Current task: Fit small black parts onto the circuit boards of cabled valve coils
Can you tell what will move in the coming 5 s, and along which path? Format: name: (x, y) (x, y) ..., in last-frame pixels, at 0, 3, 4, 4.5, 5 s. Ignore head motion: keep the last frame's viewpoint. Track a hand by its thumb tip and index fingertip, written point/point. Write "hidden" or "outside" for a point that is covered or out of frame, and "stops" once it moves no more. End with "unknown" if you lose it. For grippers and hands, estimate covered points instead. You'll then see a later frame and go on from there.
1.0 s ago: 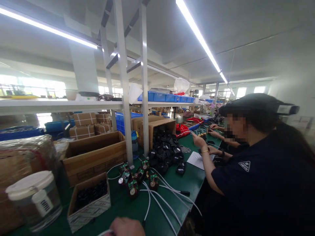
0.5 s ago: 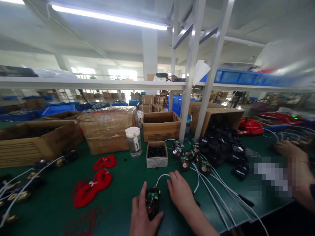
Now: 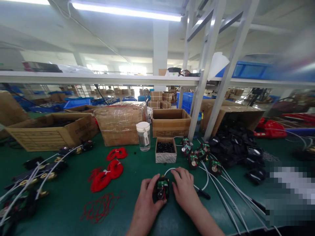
right hand: (177, 183)/(170, 172) (273, 126)/(265, 126) outside unknown

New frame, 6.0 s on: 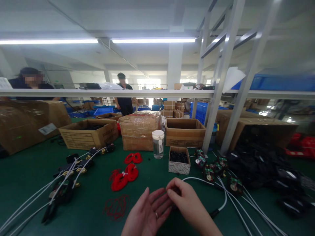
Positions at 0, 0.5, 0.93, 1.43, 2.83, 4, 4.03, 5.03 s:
black valve coil with white cable: (177, 194) (177, 194) (177, 194) (177, 194) (176, 201) stops
thin red sealing ring: hidden hidden (172, 206) (178, 228) (177, 191) stops
left hand: (153, 188)/(165, 189) (152, 187)/(165, 190) (170, 209)/(169, 209) (172, 231)/(176, 234) (170, 189)/(175, 192) stops
right hand: (168, 192)/(167, 193) (173, 189)/(168, 190) (178, 210)/(173, 206) (185, 226)/(179, 221) (183, 195)/(178, 191) (183, 192)/(178, 187) (183, 192)/(178, 187) (183, 190)/(181, 191)

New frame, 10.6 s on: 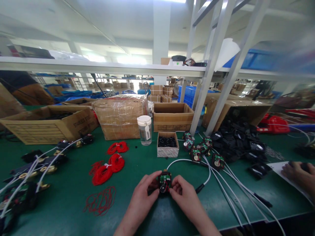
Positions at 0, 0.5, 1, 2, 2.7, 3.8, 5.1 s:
black valve coil with white cable: (165, 182) (165, 182) (165, 182) (165, 182) (166, 182) (167, 181) (182, 170)
small black part: hidden hidden hidden (177, 162) (175, 186) (170, 181) hidden
left hand: (157, 192)/(161, 174) (161, 192)/(162, 174) (162, 195)/(162, 173) (162, 192)/(162, 174) (166, 190)/(163, 173) (165, 179)/(167, 173) (178, 176)/(181, 161)
right hand: (171, 191)/(172, 189) (171, 191)/(171, 187) (176, 167)/(176, 167) (177, 163)/(179, 161) (175, 187)/(178, 188) (171, 184)/(171, 188) (215, 184)/(207, 178)

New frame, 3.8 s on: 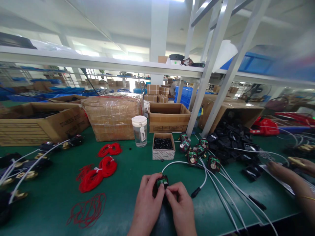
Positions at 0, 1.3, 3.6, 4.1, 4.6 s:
black valve coil with white cable: (162, 187) (177, 174) (191, 162) stops
black valve coil with white cable: (75, 141) (75, 141) (54, 160) (115, 173) (172, 186)
left hand: (161, 184)/(163, 178) (174, 181)/(178, 164) (54, 130)/(54, 133) unknown
right hand: (167, 190)/(167, 194) (212, 187)/(203, 182) unknown

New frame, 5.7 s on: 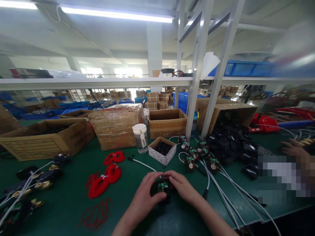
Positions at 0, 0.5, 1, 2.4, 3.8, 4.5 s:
black valve coil with white cable: (163, 189) (163, 199) (155, 195) (155, 195) (155, 195) (155, 198)
thin red sealing ring: hidden hidden hidden (102, 202) (154, 205) (155, 190)
left hand: (160, 191)/(163, 174) (159, 210)/(167, 187) (155, 207)/(156, 181) (98, 203)/(101, 201) (151, 201)/(149, 209) (146, 191)/(150, 197)
right hand: (168, 177)/(163, 177) (159, 184)/(160, 181) (171, 177)/(171, 177) (172, 176)/(172, 174) (157, 208)/(157, 206) (161, 191)/(159, 193)

